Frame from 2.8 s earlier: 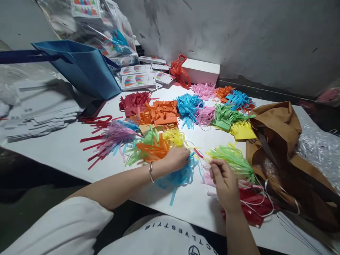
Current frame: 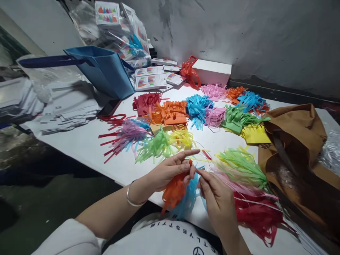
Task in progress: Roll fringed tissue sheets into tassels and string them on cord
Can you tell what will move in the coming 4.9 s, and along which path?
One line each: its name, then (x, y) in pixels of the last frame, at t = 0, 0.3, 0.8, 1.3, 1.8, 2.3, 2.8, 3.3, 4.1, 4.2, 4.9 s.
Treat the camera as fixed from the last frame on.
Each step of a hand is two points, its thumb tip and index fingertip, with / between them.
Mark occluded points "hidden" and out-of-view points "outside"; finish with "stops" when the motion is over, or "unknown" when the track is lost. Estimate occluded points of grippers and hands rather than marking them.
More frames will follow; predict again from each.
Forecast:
threading needle with white cord: (195, 169) (196, 172) (196, 174) (196, 176) (198, 175) (197, 174) (215, 182) (232, 182) (203, 168) (198, 167) (200, 167)
blue tissue tassel: (188, 198) (187, 199) (185, 200) (185, 200) (184, 200) (184, 201) (186, 200) (250, 161) (225, 163) stops
orange tissue tassel: (175, 190) (175, 191) (174, 193) (175, 193) (171, 197) (169, 198) (181, 193) (245, 169) (213, 158) stops
yellow tissue tassel: (182, 139) (182, 139) (182, 139) (182, 139) (182, 139) (182, 139) (182, 139) (182, 139) (179, 190) (177, 191) (183, 188)
light green tissue tassel: (157, 145) (157, 145) (157, 145) (157, 145) (157, 145) (157, 145) (157, 145) (157, 145) (157, 145) (157, 145) (157, 152)
garland of red, pink and green tassels: (248, 190) (248, 190) (248, 190) (248, 190) (248, 190) (248, 190) (248, 190) (257, 192) (247, 188) stops
left hand: (192, 165)/(201, 154) (194, 164)/(194, 167) (196, 166)/(192, 169) (195, 166)/(193, 169) (198, 174)/(195, 175) (195, 177)/(195, 176) (194, 168)/(196, 172) (191, 153)/(195, 155) (199, 174)/(196, 173) (196, 176)/(195, 176) (166, 132)/(167, 131)
right hand: (201, 181)/(192, 172) (202, 181)/(194, 175) (203, 184)/(195, 179) (202, 184)/(194, 180) (200, 179)/(198, 171) (196, 176)/(194, 178) (217, 178)/(217, 181) (237, 183)/(233, 181) (205, 172)/(203, 166) (200, 170)/(198, 166) (200, 168)/(200, 167)

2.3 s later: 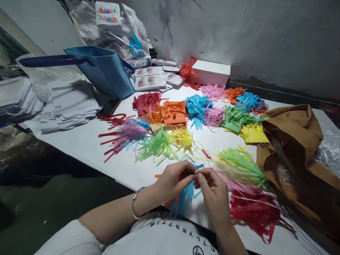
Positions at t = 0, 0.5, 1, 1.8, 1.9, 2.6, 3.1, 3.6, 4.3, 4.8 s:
threading needle with white cord: (197, 172) (214, 180) (231, 180) (202, 166) (198, 166) (199, 165) (193, 166) (201, 170) stops
blue tissue tassel: (184, 198) (186, 197) (248, 160) (224, 162) stops
orange tissue tassel: (169, 196) (182, 190) (244, 167) (212, 157) stops
yellow tissue tassel: (182, 139) (182, 139) (182, 139) (179, 187) (178, 189) (183, 186) (171, 200) (163, 201) (168, 182) (171, 194)
light green tissue tassel: (157, 145) (157, 145) (157, 145) (157, 145) (157, 145) (159, 151) (180, 188) (179, 198) (182, 192) (183, 194)
garland of red, pink and green tassels: (248, 189) (248, 189) (255, 189) (245, 185) stops
left hand: (195, 175)/(195, 174) (194, 167)/(196, 170) (191, 152)/(194, 154) (199, 172)/(195, 171) (195, 174)/(194, 174) (166, 131)/(167, 130) (193, 160)/(194, 167) (192, 176)/(199, 185) (196, 170)/(197, 175) (198, 165)/(195, 166)
right hand: (196, 174)/(194, 176) (217, 175)/(217, 178) (236, 181)/(232, 179) (204, 170)/(202, 165) (200, 168)/(198, 165) (199, 167)/(200, 166) (196, 172)/(194, 166) (201, 167)/(200, 170) (204, 171)/(201, 168) (202, 175)/(199, 178)

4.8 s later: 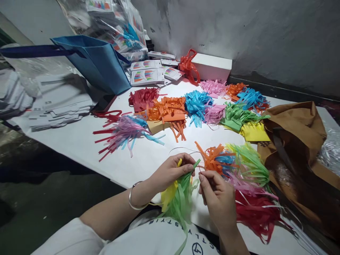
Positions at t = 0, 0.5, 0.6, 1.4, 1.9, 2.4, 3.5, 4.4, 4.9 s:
threading needle with white cord: (200, 170) (201, 171) (200, 171) (197, 177) (201, 169) (193, 173) (197, 173) (195, 174) (194, 172)
yellow tissue tassel: (168, 195) (169, 195) (169, 195) (167, 201) (163, 202) (162, 202) (167, 194) (169, 193) (162, 199)
light green tissue tassel: (181, 197) (181, 198) (180, 198) (178, 201) (177, 202) (177, 204) (179, 200) stops
left hand: (196, 167)/(194, 166) (196, 167)/(194, 167) (196, 167)/(195, 167) (195, 177)/(194, 179) (196, 181)/(195, 184) (191, 183)/(202, 163) (190, 169)/(190, 166) (186, 174)/(192, 175) (186, 178)/(192, 181)
right hand: (201, 177)/(198, 180) (202, 177)/(200, 182) (202, 178)/(199, 182) (197, 178)/(198, 184) (207, 169)/(207, 174) (193, 175)/(189, 180) (196, 178)/(196, 183) (195, 173)/(199, 167) (196, 172)/(196, 172)

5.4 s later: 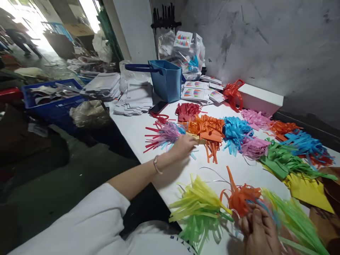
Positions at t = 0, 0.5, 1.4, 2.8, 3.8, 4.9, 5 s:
threading needle with white cord: (252, 208) (230, 204) (219, 199) (221, 197) (236, 204) (253, 211) (251, 211)
pink tissue tassel: (168, 133) (167, 133) (200, 189) (193, 181) (193, 202) stops
blue tissue tassel: (180, 130) (180, 130) (180, 130) (180, 130) (176, 133) (164, 140) (163, 141)
left hand: (195, 149)/(197, 151) (181, 139)/(182, 143) (219, 196)/(214, 190) (218, 202)/(220, 208) (185, 135)/(186, 133) unknown
right hand: (257, 209)/(251, 208) (231, 208)/(227, 205) (221, 211)/(215, 204) (223, 203)/(218, 198) (236, 208)/(231, 207) (251, 216)/(248, 213) (249, 216)/(247, 212)

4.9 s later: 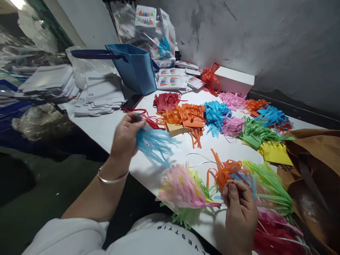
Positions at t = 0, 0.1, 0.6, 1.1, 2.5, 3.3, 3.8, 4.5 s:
threading needle with white cord: (232, 181) (231, 181) (216, 185) (199, 177) (201, 178) (263, 178) (206, 175) (205, 175)
blue tissue tassel: (140, 136) (139, 137) (130, 134) (159, 192) (168, 198) (162, 191) (181, 189) (184, 188)
dark red tissue tassel: (149, 121) (149, 121) (138, 124) (177, 188) (185, 190) (179, 191) (186, 196) (187, 201)
right hand: (231, 186)/(229, 184) (229, 186)/(228, 184) (216, 189)/(214, 188) (202, 189)/(196, 186) (202, 182)/(199, 182) (253, 178)/(250, 180) (207, 183)/(202, 184) (207, 183)/(201, 185)

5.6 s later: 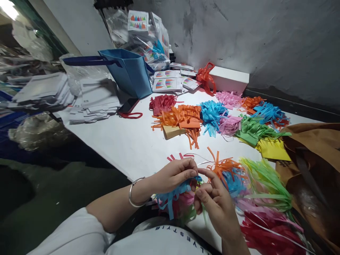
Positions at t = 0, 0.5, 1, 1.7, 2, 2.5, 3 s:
threading needle with white cord: (198, 181) (196, 179) (202, 177) (223, 181) (210, 180) (203, 176) (203, 175)
orange tissue tassel: (168, 119) (168, 119) (168, 119) (163, 117) (174, 147) (183, 184) (185, 184)
left hand: (199, 172)/(194, 177) (198, 175)/(193, 179) (199, 181)/(199, 184) (184, 124)/(181, 125) (185, 138)/(187, 136) (197, 169)/(196, 166) (196, 169)/(195, 167)
right hand: (199, 185)/(197, 171) (198, 182)/(195, 168) (205, 178)/(201, 180) (226, 185)/(221, 176) (212, 186)/(208, 184) (203, 185)/(201, 183) (204, 185)/(201, 185)

